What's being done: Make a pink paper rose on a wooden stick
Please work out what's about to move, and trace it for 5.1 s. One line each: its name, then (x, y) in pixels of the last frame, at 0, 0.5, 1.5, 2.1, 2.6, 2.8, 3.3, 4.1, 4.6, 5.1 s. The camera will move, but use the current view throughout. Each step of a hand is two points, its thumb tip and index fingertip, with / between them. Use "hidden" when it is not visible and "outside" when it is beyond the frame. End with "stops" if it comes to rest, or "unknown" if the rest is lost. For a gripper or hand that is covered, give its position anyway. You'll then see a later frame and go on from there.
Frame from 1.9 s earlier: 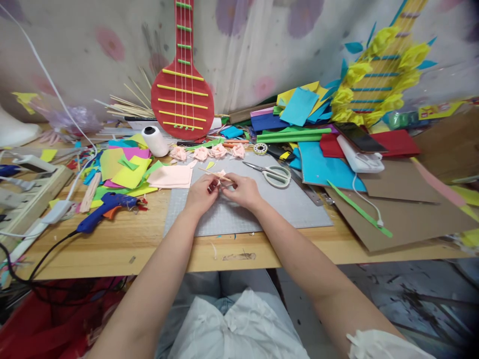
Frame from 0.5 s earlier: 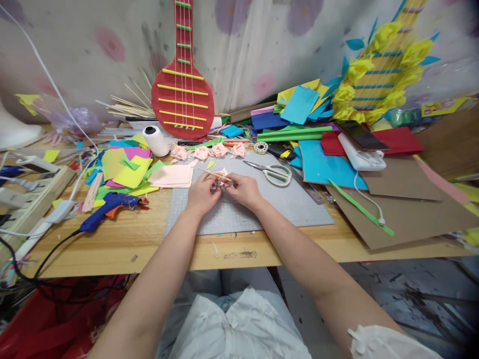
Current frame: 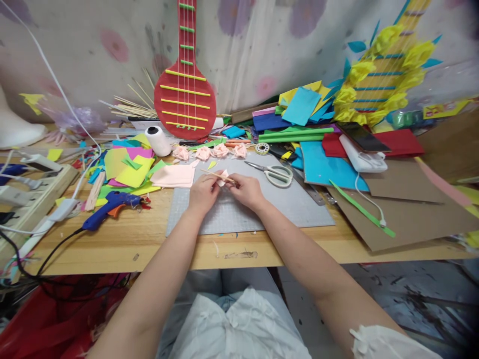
pink paper rose: (223, 178) (223, 180) (227, 170) (217, 173) (219, 180) (222, 179) (221, 177) (221, 175) (210, 170) (215, 176)
thin wooden stick: (217, 176) (221, 175) (232, 173) (210, 189) (234, 170) (238, 170) (238, 169) (237, 169) (208, 180) (222, 180)
left hand: (215, 185)/(223, 177) (215, 185)/(220, 172) (213, 178)/(212, 173) (220, 178)/(220, 180) (221, 184)/(223, 180) (221, 184)/(223, 181) (220, 183)/(222, 178) (216, 178)/(215, 177) (204, 175)/(204, 173) (212, 175)/(213, 173)
right hand: (228, 185)/(225, 182) (227, 184)/(224, 184) (233, 177)/(226, 174) (225, 187)/(220, 180) (227, 180)/(229, 182) (230, 178)/(232, 180) (230, 177)/(230, 179) (230, 172)/(232, 174) (219, 186)/(220, 191) (227, 183)/(226, 191)

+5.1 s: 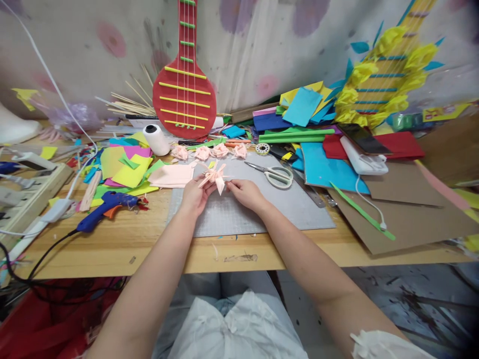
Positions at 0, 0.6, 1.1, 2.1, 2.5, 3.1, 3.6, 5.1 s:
pink paper rose: (215, 177) (210, 176) (206, 174) (205, 174) (207, 174) (206, 174) (209, 177) (209, 181)
left hand: (211, 176)/(212, 174) (208, 173)/(208, 174) (204, 173)/(202, 175) (200, 172)/(198, 175) (205, 174)/(202, 176) (206, 173)/(204, 177) (208, 176)/(206, 175) (211, 180)/(210, 179)
right hand: (226, 184)/(226, 193) (222, 189)/(224, 186) (221, 189)/(226, 191) (220, 188)/(226, 190) (222, 186)/(228, 191) (223, 186)/(226, 189) (225, 183)/(228, 188) (223, 186)/(213, 175)

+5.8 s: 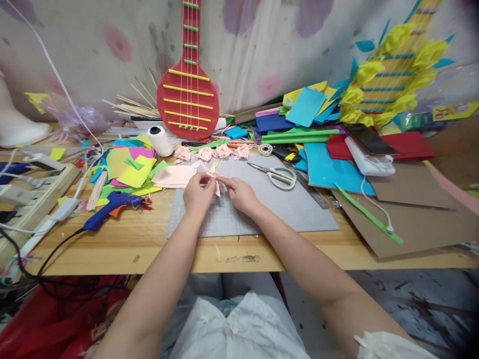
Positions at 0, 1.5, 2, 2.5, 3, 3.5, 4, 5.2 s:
pink paper rose: (213, 182) (215, 186) (217, 180) (206, 174) (219, 179) (221, 179) (225, 181) (225, 177)
thin wooden stick: (218, 178) (219, 182) (219, 179) (225, 177) (234, 172) (240, 172) (239, 173) (228, 182)
left hand: (211, 178)/(211, 179) (208, 178)/(209, 186) (216, 181)/(214, 180) (202, 173)/(201, 174) (213, 178)/(214, 176) (209, 180)/(206, 171) (225, 191)/(232, 182) (221, 188)/(223, 183)
right hand: (228, 186)/(216, 177) (226, 194)/(211, 181) (228, 187)/(222, 173) (227, 187)/(227, 184) (230, 183)/(232, 185) (234, 180)/(237, 182) (233, 181)/(236, 183) (229, 188)/(223, 180)

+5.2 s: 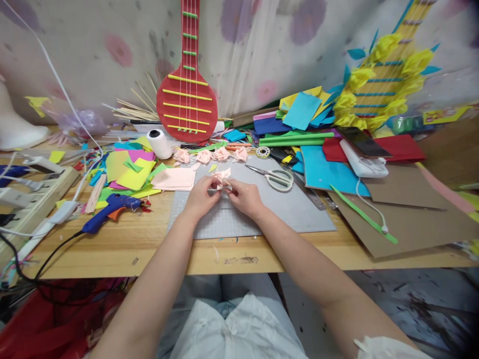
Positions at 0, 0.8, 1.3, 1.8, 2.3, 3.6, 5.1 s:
thin wooden stick: (226, 184) (225, 186) (227, 187) (224, 186) (221, 185) (222, 182) (241, 173)
left hand: (219, 190)/(221, 185) (216, 189)/(222, 187) (218, 189)/(221, 188) (217, 190)/(220, 190) (218, 194)/(221, 193) (215, 191)/(217, 189) (209, 189)/(208, 184)
right hand: (228, 190)/(222, 183) (229, 190)/(222, 188) (230, 192)/(223, 187) (225, 196)/(218, 182) (223, 197)/(218, 190) (219, 195)/(220, 194) (230, 178)/(231, 179)

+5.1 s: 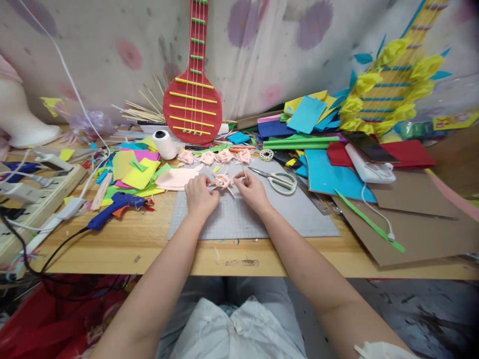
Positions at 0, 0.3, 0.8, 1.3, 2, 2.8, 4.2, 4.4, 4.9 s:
pink paper rose: (222, 182) (223, 182) (224, 182) (219, 174) (222, 184) (226, 178) (223, 181) (217, 183) (209, 179)
thin wooden stick: (244, 175) (234, 187) (229, 183) (215, 183) (232, 189) (228, 187) hidden hidden (220, 188)
left hand: (211, 190)/(211, 185) (217, 178)/(210, 184) (220, 185)/(218, 186) (220, 177)/(214, 178) (222, 184)/(221, 179) (225, 180)/(223, 180) (221, 182)/(218, 179) (217, 181)/(213, 182) (213, 178)/(210, 177)
right hand: (233, 180)/(234, 181) (237, 179)/(233, 189) (230, 185)/(229, 188) (225, 189)/(222, 191) (229, 190)/(232, 171) (226, 185)/(231, 183) unknown

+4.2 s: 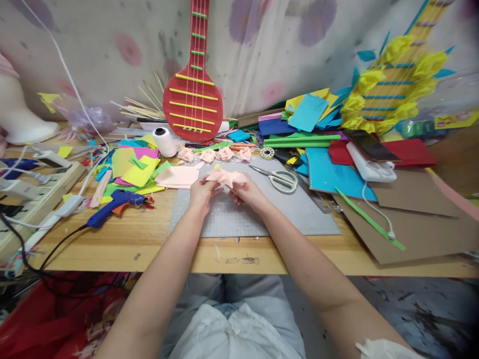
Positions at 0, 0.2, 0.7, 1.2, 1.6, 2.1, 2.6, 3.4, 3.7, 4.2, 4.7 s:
pink paper rose: (224, 178) (218, 180) (210, 177) (211, 177) (215, 173) (218, 175) (217, 178) stops
left hand: (222, 179)/(219, 177) (218, 178)/(214, 179) (214, 175)/(211, 175) (215, 176)/(210, 175) (212, 174)/(206, 178) (214, 175)/(209, 177) (211, 176)/(206, 178) (217, 183)/(213, 188) (216, 184)/(213, 187) (214, 181)/(213, 182) (214, 181)/(214, 182)

